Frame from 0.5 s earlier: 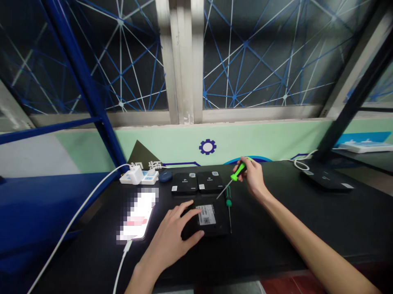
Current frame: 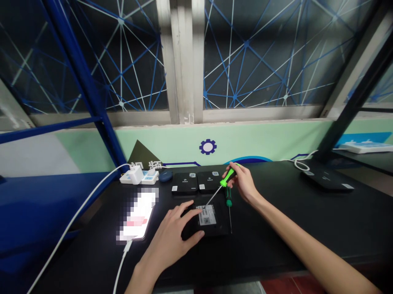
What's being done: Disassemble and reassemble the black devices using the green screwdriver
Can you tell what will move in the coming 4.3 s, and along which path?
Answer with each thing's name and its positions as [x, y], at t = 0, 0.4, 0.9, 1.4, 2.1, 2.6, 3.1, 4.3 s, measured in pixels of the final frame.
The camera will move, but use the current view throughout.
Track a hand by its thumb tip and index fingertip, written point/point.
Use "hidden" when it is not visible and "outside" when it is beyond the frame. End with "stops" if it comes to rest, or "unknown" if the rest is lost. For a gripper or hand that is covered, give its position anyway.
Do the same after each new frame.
left hand: [200, 231]/[202, 212] [200, 231]/[202, 212] [200, 231]/[203, 212] [200, 231]/[202, 211] [199, 231]/[203, 212] [200, 231]/[201, 209] [199, 227]/[197, 204] [193, 219]/[192, 201]

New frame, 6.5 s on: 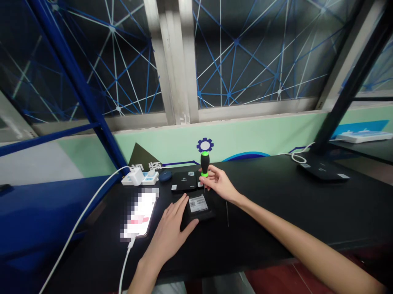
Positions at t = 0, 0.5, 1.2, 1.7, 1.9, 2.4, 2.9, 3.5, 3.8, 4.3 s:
right hand: [200, 180]/[201, 174] [202, 180]/[200, 180] [201, 181]/[201, 182] [201, 182]/[198, 182] [201, 182]/[198, 181] [201, 182]/[198, 182] [200, 182]/[201, 183] [200, 183]/[200, 184] [201, 182]/[199, 181] [200, 182]/[199, 181]

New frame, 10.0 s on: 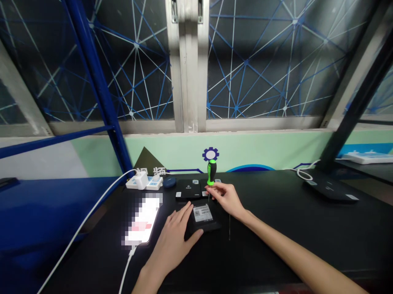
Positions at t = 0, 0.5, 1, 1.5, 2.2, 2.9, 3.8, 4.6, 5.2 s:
left hand: [200, 230]/[194, 205] [200, 229]/[195, 205] [193, 222]/[196, 209] [190, 216]/[195, 217] [195, 221]/[197, 209] [199, 228]/[197, 209] stops

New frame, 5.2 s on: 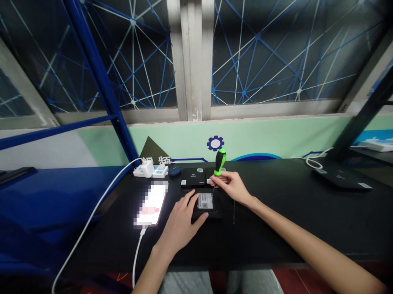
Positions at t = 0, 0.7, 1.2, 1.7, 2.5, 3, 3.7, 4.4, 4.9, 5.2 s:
bright green and black screwdriver: [217, 171] [216, 172] [217, 171] [215, 172] [216, 171] [215, 171] [213, 171] [216, 171] [224, 165] [224, 165]
right hand: [213, 179]/[210, 179] [212, 179]/[212, 181] [213, 179]/[212, 180] [213, 180]/[210, 179] [213, 179]/[211, 178] [212, 180]/[212, 180] [213, 179]/[210, 179] [213, 180]/[216, 180] [220, 171]/[221, 171] [219, 172]/[220, 172]

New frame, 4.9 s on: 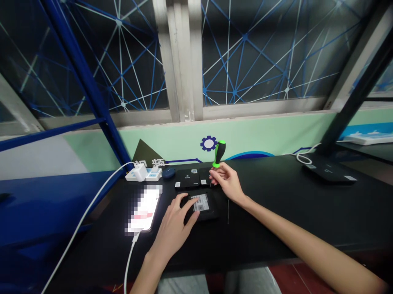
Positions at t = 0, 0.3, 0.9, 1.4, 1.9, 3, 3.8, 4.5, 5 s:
bright green and black screwdriver: [216, 166] [216, 165] [216, 166] [215, 167] [211, 172] [211, 174] [209, 175] stops
left hand: [196, 211]/[199, 199] [197, 211]/[197, 203] [193, 208]/[195, 208] [195, 209]/[196, 196] [197, 211]/[193, 193] stops
right hand: [211, 172]/[213, 172] [211, 173]/[212, 173] [211, 172]/[213, 173] [210, 174]/[212, 175] [206, 180]/[209, 180] [207, 180]/[207, 185] stops

